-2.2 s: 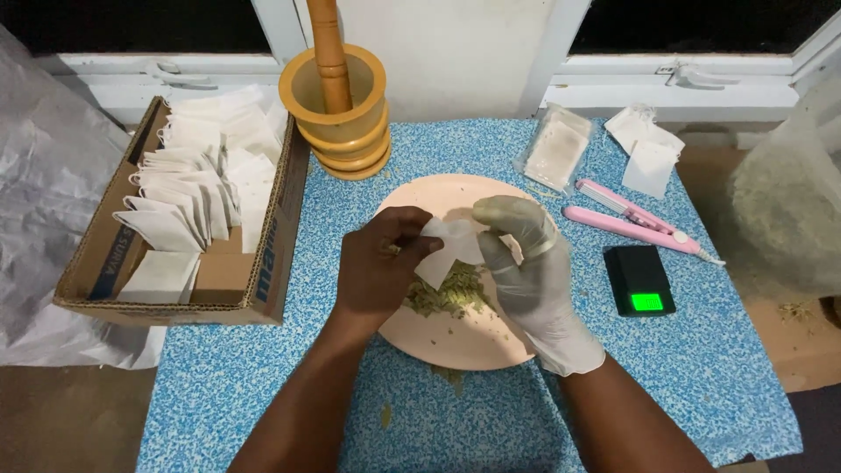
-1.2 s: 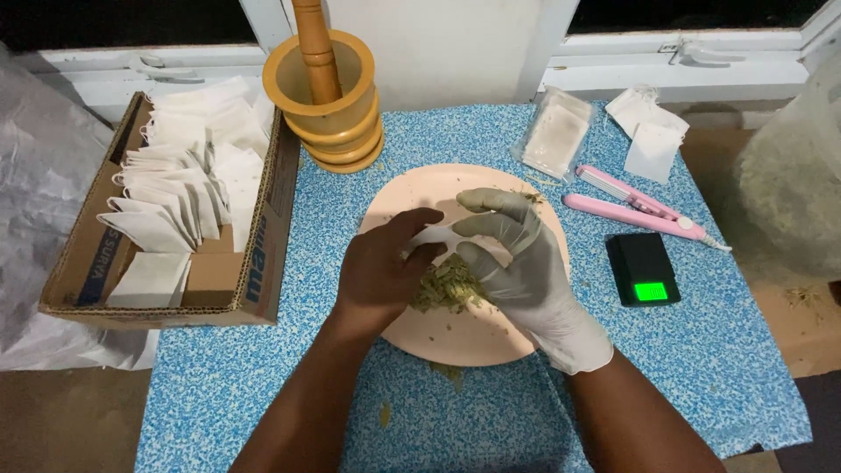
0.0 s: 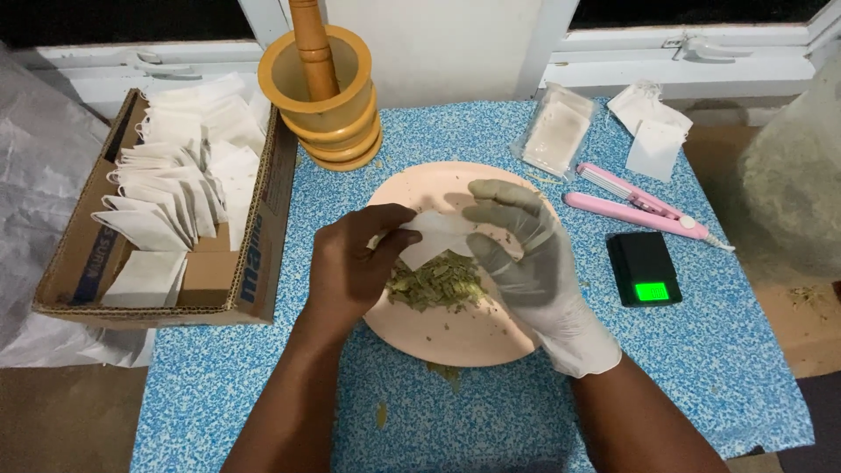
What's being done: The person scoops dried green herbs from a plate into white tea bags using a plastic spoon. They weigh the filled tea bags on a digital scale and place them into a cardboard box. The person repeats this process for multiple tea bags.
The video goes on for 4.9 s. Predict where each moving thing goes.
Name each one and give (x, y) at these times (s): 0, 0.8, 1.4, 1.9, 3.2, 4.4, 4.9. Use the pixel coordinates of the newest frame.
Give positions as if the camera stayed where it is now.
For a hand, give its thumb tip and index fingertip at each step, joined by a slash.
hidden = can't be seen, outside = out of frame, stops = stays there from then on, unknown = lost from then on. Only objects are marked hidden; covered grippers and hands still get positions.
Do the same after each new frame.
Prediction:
white paper tea bag: (435, 238) (395, 218) (396, 221) (396, 220) (408, 238) (438, 254) (435, 253)
white plastic spoon: hidden (477, 240) (522, 283) (483, 274) (500, 259) (491, 239) (474, 244)
pile of dried green herbs: (435, 281) (435, 281) (435, 281) (408, 278) (419, 281) (439, 299) (439, 299)
left hand: (406, 226)/(409, 210) (369, 204)/(376, 196) (374, 204)/(379, 200) (374, 206)/(379, 200) (389, 219)/(400, 215) (459, 304)/(444, 218) (439, 284)/(447, 218)
right hand: (463, 228)/(463, 212) (496, 250)/(496, 240) (576, 267)/(580, 278) (509, 286)/(501, 277) (528, 265)/(520, 254) (524, 243)/(529, 231) (538, 188)/(548, 235)

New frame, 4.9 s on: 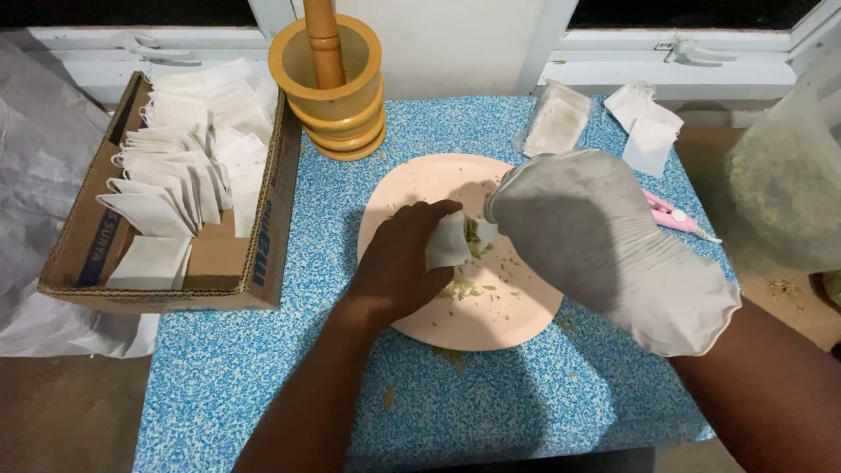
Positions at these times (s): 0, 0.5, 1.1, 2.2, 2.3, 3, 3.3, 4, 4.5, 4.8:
white paper tea bag: (447, 240) (450, 239) (449, 236) (442, 230) (442, 231) (444, 231) (452, 239) (447, 232) (410, 209) (415, 213)
white plastic spoon: (488, 230) (491, 225) (494, 216) (518, 212) (521, 218) (514, 212) (490, 227) (496, 200) (499, 181) (488, 192)
left hand: (450, 270)/(458, 207) (456, 267)/(461, 206) (455, 264)/(458, 204) (452, 256)/(451, 196) (451, 255)/(450, 197) (457, 256)/(453, 196) (469, 263)/(462, 201) (462, 259)/(450, 194) (431, 233)/(415, 174) (435, 234)/(427, 186)
right hand: (551, 176)/(559, 222) (562, 188)/(546, 213) (576, 171)/(567, 223) (535, 191)/(559, 191) (568, 192)/(551, 209) (543, 195)/(552, 190) (546, 213)/(536, 218) (508, 173)/(553, 236) (537, 140)/(592, 193) (508, 167)/(596, 196)

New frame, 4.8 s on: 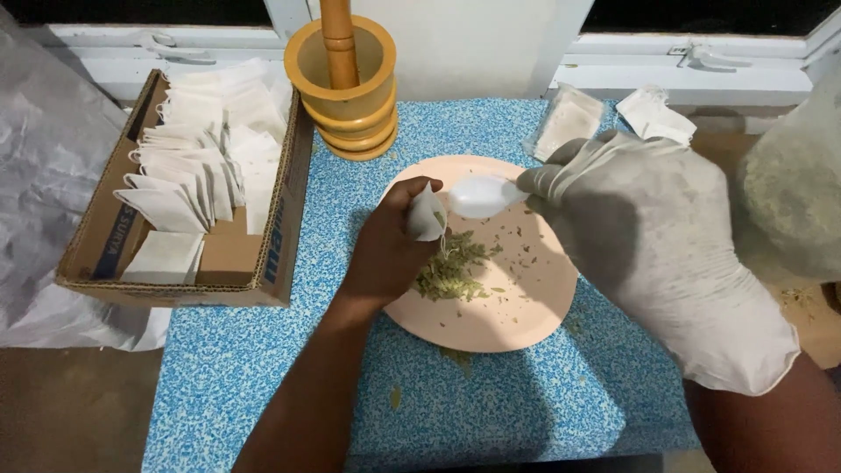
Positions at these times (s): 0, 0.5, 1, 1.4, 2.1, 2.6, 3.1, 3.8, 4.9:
white paper tea bag: (426, 214) (435, 225) (402, 204) (400, 203) (401, 206) (405, 205) (400, 204) stops
white plastic spoon: (499, 194) (485, 208) (519, 275) (506, 283) (478, 266) (478, 266) (478, 259) (496, 243) (485, 245)
pile of dried green herbs: (449, 267) (449, 267) (449, 267) (441, 262) (436, 264) stops
left hand: (445, 236)/(438, 188) (461, 241)/(459, 204) (422, 218)/(417, 175) (428, 214)/(416, 172) (428, 214)/(414, 172) (421, 212)/(419, 166) (414, 217)/(416, 171) (415, 217)/(416, 168) (425, 216)/(415, 173)
right hand: (521, 170)/(610, 201) (504, 193)/(579, 211) (537, 278)/(539, 265) (530, 284)/(543, 291) (489, 267)/(509, 279) (490, 274)/(493, 269) (496, 267)/(492, 253) (530, 254)/(529, 251) (506, 253)/(500, 240)

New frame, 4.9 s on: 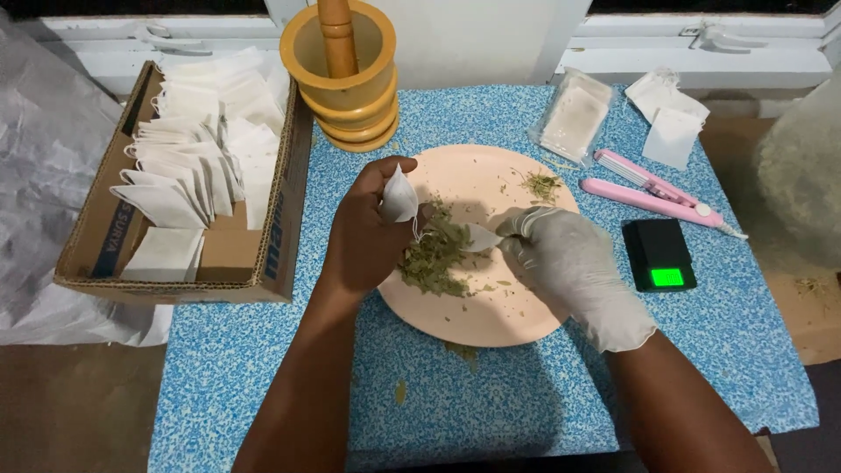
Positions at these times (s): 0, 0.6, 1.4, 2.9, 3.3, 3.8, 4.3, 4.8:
white paper tea bag: (398, 196) (398, 194) (417, 208) (430, 205) (369, 174) stops
white plastic spoon: (488, 238) (462, 233) (508, 201) (491, 182) (422, 271) (448, 236) (460, 213) (457, 241)
pile of dried green herbs: (435, 254) (430, 257) (439, 265) (439, 265) (422, 238) (439, 236) (451, 238) (455, 227)
left hand: (425, 209)/(415, 164) (427, 205)/(413, 163) (429, 224)/(433, 171) (451, 227)/(435, 170) (395, 185)/(366, 131) stops
right hand: (510, 246)/(504, 233) (481, 239)/(473, 229) (537, 210)/(531, 190) (566, 160)/(571, 189) (443, 272)/(440, 265) (468, 248)/(463, 232) (486, 232)/(483, 213) (478, 265)/(480, 247)

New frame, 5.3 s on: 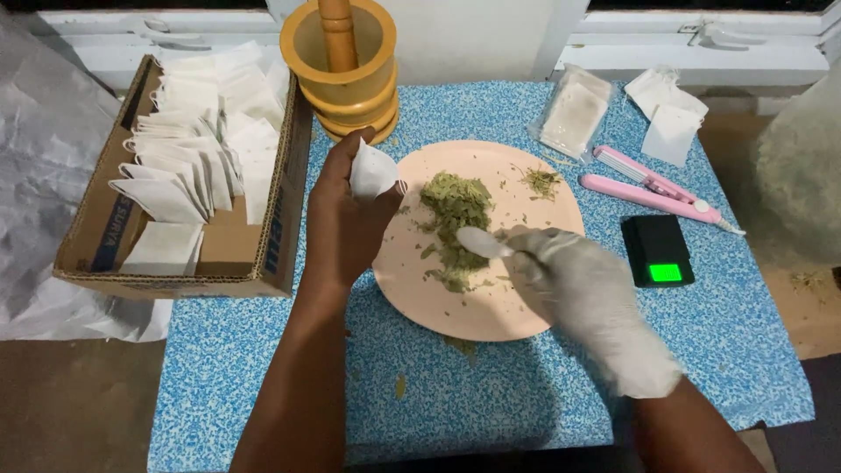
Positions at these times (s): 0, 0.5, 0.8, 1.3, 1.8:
white plastic spoon: (491, 246) (503, 295) (504, 291) (486, 234) (492, 236)
right hand: (509, 259)/(505, 254) (538, 308)/(539, 304) (549, 306)/(547, 303) (513, 260)/(514, 245) (505, 250)/(508, 229)

